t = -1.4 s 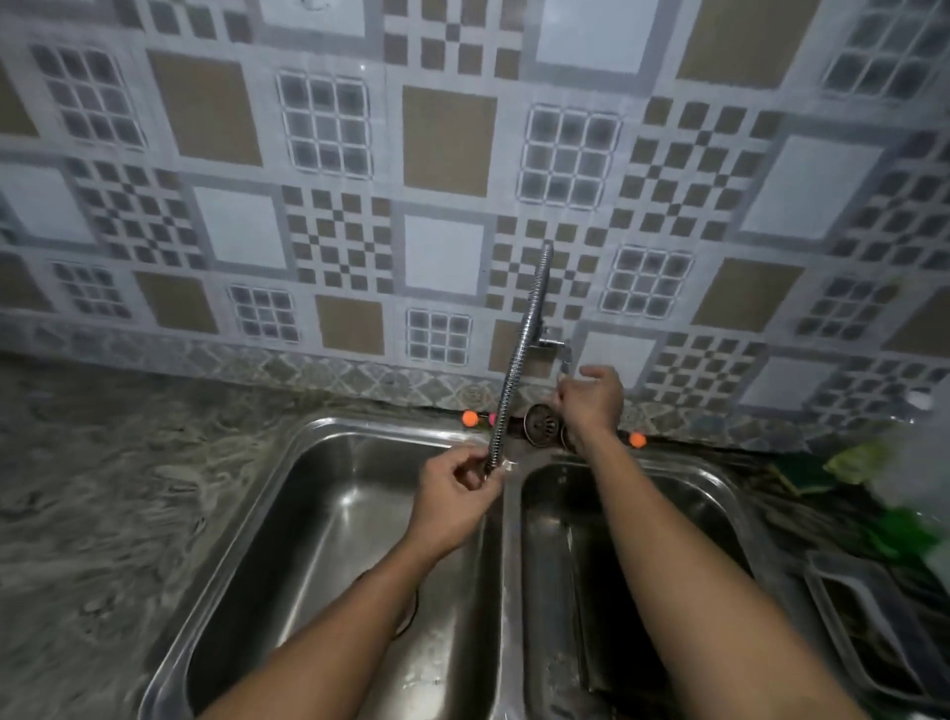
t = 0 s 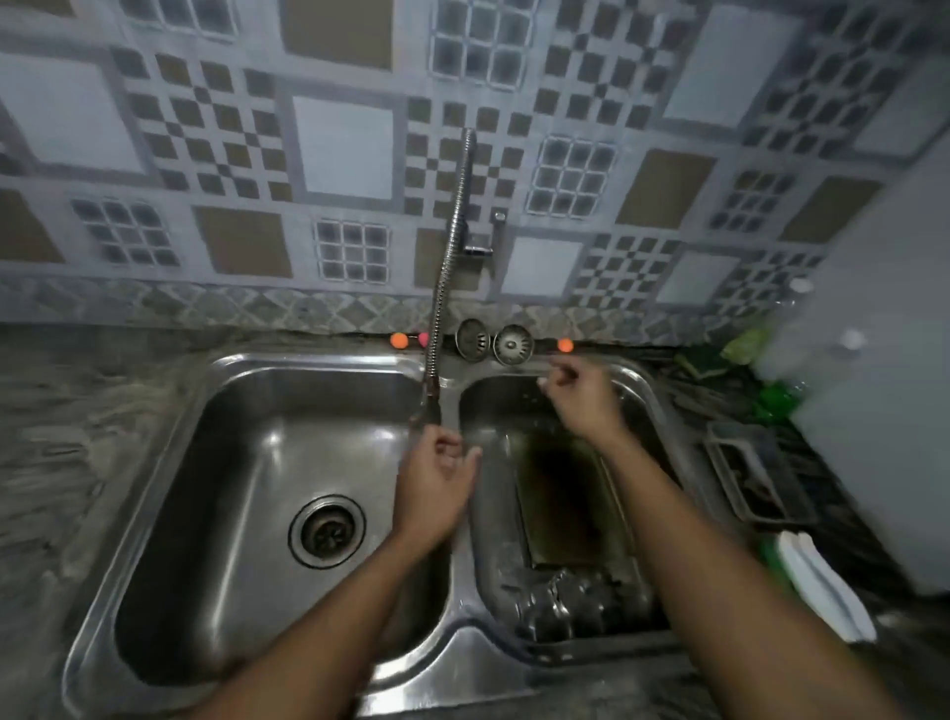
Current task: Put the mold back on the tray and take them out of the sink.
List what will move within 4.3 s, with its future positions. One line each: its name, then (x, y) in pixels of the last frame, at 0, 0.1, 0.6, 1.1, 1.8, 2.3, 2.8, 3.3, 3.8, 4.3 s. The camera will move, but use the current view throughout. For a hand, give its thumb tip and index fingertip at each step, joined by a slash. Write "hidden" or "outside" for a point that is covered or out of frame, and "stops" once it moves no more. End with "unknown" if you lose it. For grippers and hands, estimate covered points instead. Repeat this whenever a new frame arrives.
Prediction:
stack of gold metal trays: (564, 502) (564, 502) (564, 502) (564, 502) (564, 502) (564, 502) (564, 502) (558, 494) (560, 491) (559, 481)
bunch of metal cookie molds (flower and others): (534, 606) (534, 606) (534, 606) (524, 585) (528, 587) (548, 498) (550, 494) (554, 496) (554, 496) (554, 486)
bunch of metal cookie molds (round and gingerbread man): (582, 601) (582, 601) (582, 601) (577, 584) (584, 589) (587, 491) (566, 461) (569, 461) (569, 461) (568, 452)
left hand: (476, 451)/(460, 443) (520, 489)/(507, 468) (558, 573)/(539, 543) (551, 591)/(526, 549) (526, 594)/(511, 578) (578, 531)/(544, 495) (581, 507)/(549, 482) (530, 505)/(527, 502) (523, 502)/(536, 491) (535, 483)/(536, 469)
right hand: (540, 383)/(543, 366) (566, 443)/(569, 430) (612, 605)/(611, 577) (558, 607)/(588, 564) (564, 609)/(595, 580) (587, 514)/(592, 482) (561, 472)/(573, 451) (608, 500)/(604, 496) (610, 496)/(605, 492) (581, 464)/(603, 458)

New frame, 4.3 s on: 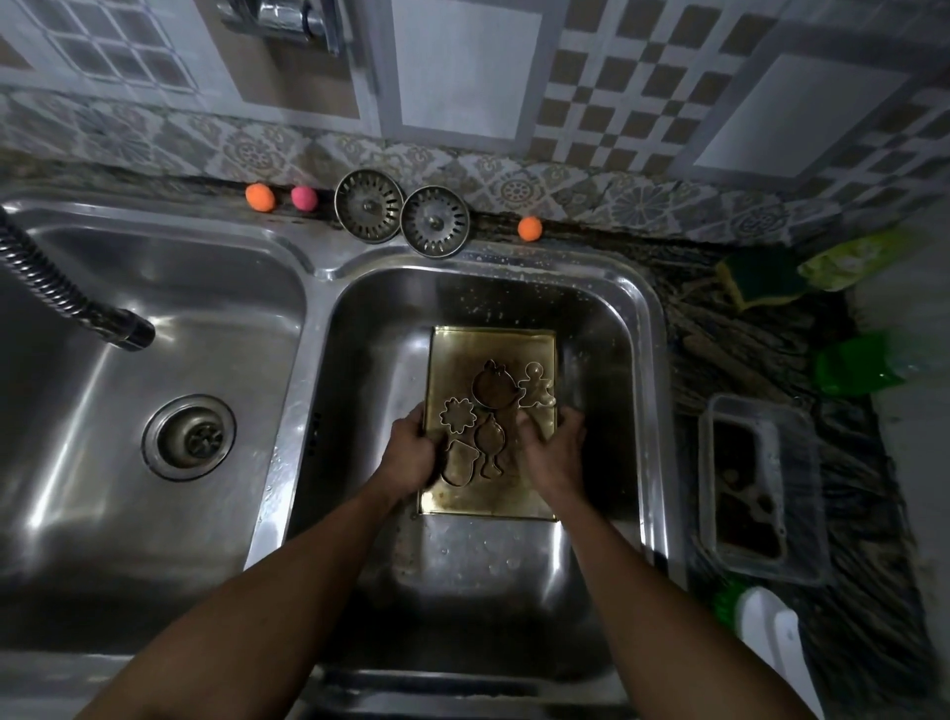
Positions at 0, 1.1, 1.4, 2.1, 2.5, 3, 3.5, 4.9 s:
stack of gold metal trays: (491, 422) (511, 378) (518, 331) (597, 39) hidden hidden hidden hidden
bunch of metal cookie molds (flower and others): (468, 438) (462, 422) (443, 400) (353, 160) hidden hidden hidden hidden
bunch of metal cookie molds (round and gingerbread man): (511, 387) (547, 322) (568, 266) outside hidden hidden hidden hidden
left hand: (445, 428)/(453, 408) (485, 498)/(478, 340) (474, 456)/(469, 286) (473, 308)/outside unknown
right hand: (516, 412)/(558, 403) (491, 456)/(569, 328) (486, 435)/(601, 274) (493, 314)/outside unknown

